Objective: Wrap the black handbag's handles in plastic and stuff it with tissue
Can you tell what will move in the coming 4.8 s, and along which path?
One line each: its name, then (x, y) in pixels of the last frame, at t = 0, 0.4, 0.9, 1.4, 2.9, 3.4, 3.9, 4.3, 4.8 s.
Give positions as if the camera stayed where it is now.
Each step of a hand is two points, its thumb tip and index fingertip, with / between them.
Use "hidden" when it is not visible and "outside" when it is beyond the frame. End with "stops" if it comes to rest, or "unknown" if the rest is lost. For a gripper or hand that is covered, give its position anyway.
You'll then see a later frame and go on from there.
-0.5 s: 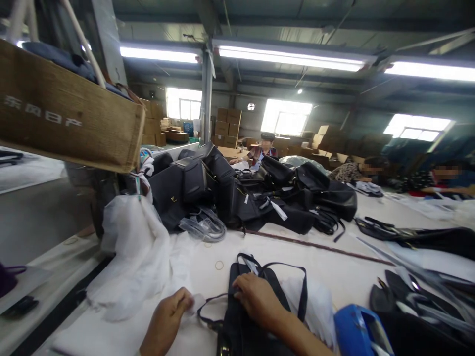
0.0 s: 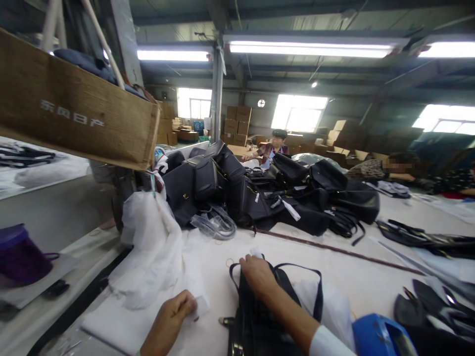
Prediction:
black handbag with thin straps: (260, 316) (262, 318) (264, 292) (267, 287) (269, 289) stops
clear plastic strap sleeve: (199, 305) (196, 307) (198, 301) (198, 302) (205, 301) (216, 295) (216, 293) (215, 291) (212, 279)
left hand: (198, 298)/(193, 317) (202, 296)/(198, 314) (202, 292)/(200, 308) (204, 291)/(202, 307) (210, 299)/(200, 303) (215, 300)/(214, 308) (215, 289)/(214, 298) (211, 286)/(210, 296) (222, 280)/(220, 291)
right hand: (249, 271)/(243, 271) (248, 296)/(234, 291) (232, 292)/(234, 297) (232, 296)/(235, 300) (233, 298)/(236, 304) (227, 322)/(214, 291) (236, 302)/(234, 301) (240, 301)/(234, 296) (232, 289)/(230, 292)

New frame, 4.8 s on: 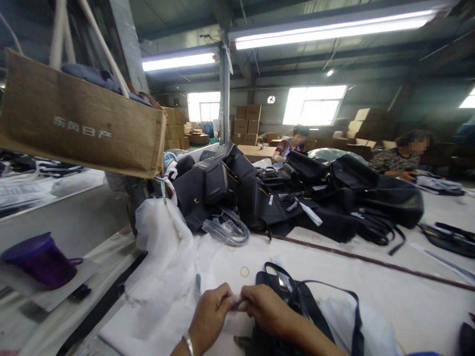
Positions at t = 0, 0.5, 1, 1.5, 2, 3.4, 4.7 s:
black handbag with thin straps: (289, 316) (287, 301) (286, 302) (291, 317) (301, 334) (301, 349) (301, 349)
clear plastic strap sleeve: (223, 300) (215, 289) (244, 283) stops
clear plastic strap sleeve: hidden hidden hidden (221, 324) (232, 329) (240, 327) (249, 333)
left hand: (235, 296)/(233, 309) (238, 292)/(240, 290) (163, 311)/(160, 323) (224, 308)/(216, 322) (223, 325)/(227, 305) (243, 333)/(238, 336) (247, 323)/(243, 339)
right hand: (246, 307)/(244, 310) (254, 297)/(250, 297) (268, 288)/(259, 279) (225, 339)/(225, 306) (246, 337)/(246, 353) (249, 328)/(254, 337) (256, 321)/(259, 335)

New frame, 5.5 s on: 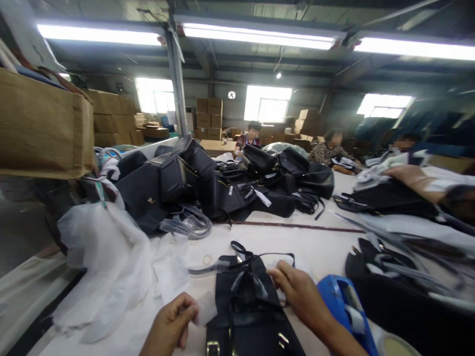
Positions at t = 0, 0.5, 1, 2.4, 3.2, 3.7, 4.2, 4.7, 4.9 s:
black handbag with thin straps: (249, 311) (249, 311) (249, 311) (237, 296) (235, 297) (240, 293) (239, 292) (238, 296) (239, 292)
clear plastic strap sleeve: (204, 309) (201, 307) (198, 305) (186, 310) (190, 315) (194, 325) (194, 319) (196, 312) (193, 314)
right hand: (268, 267)/(274, 284) outside (277, 285)/(286, 299) (219, 336)/(218, 336) (220, 299)/(217, 304) (208, 326)/(196, 311) (210, 323)/(198, 311) (201, 322)/(196, 309) (215, 312)/(209, 303)

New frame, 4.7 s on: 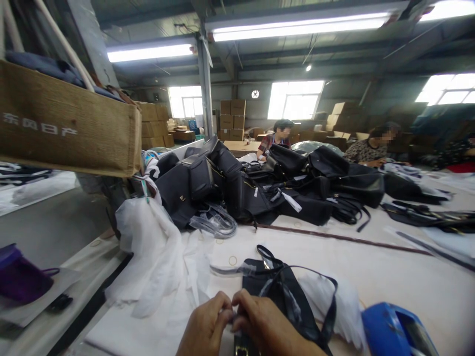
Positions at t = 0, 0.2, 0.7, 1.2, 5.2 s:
black handbag with thin straps: (275, 309) (275, 304) (275, 298) (274, 290) outside
clear plastic strap sleeve: (232, 316) (228, 317) (231, 311) (227, 270) hidden
left hand: (232, 308)/(232, 323) (225, 301)/(224, 315) (229, 296)/(228, 307) (248, 274)/(250, 279) unknown
right hand: (236, 328)/(231, 313) (249, 320)/(243, 309) (256, 320)/(248, 311) (258, 282)/(251, 267) outside

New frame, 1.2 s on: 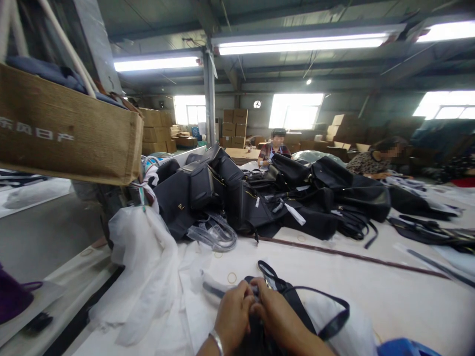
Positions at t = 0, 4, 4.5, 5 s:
black handbag with thin straps: (278, 318) outside outside outside
clear plastic strap sleeve: (226, 292) hidden outside outside
right hand: (260, 308)/(252, 289) outside outside outside

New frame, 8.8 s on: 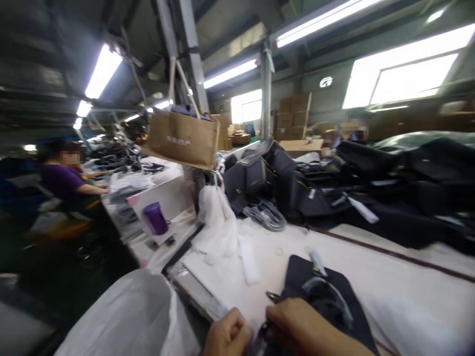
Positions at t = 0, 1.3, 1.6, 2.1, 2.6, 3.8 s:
black handbag with thin straps: (325, 307) (333, 320) (329, 322) (334, 324) (337, 326) (323, 323)
clear plastic strap sleeve: (256, 342) (268, 326) (266, 327) (270, 328) (270, 329) (264, 342)
right hand: (282, 330)/(280, 335) (282, 332)/(281, 323) (277, 320)/(279, 318) (275, 323)/(277, 317) (274, 322)/(274, 315) (284, 338)/(277, 336)

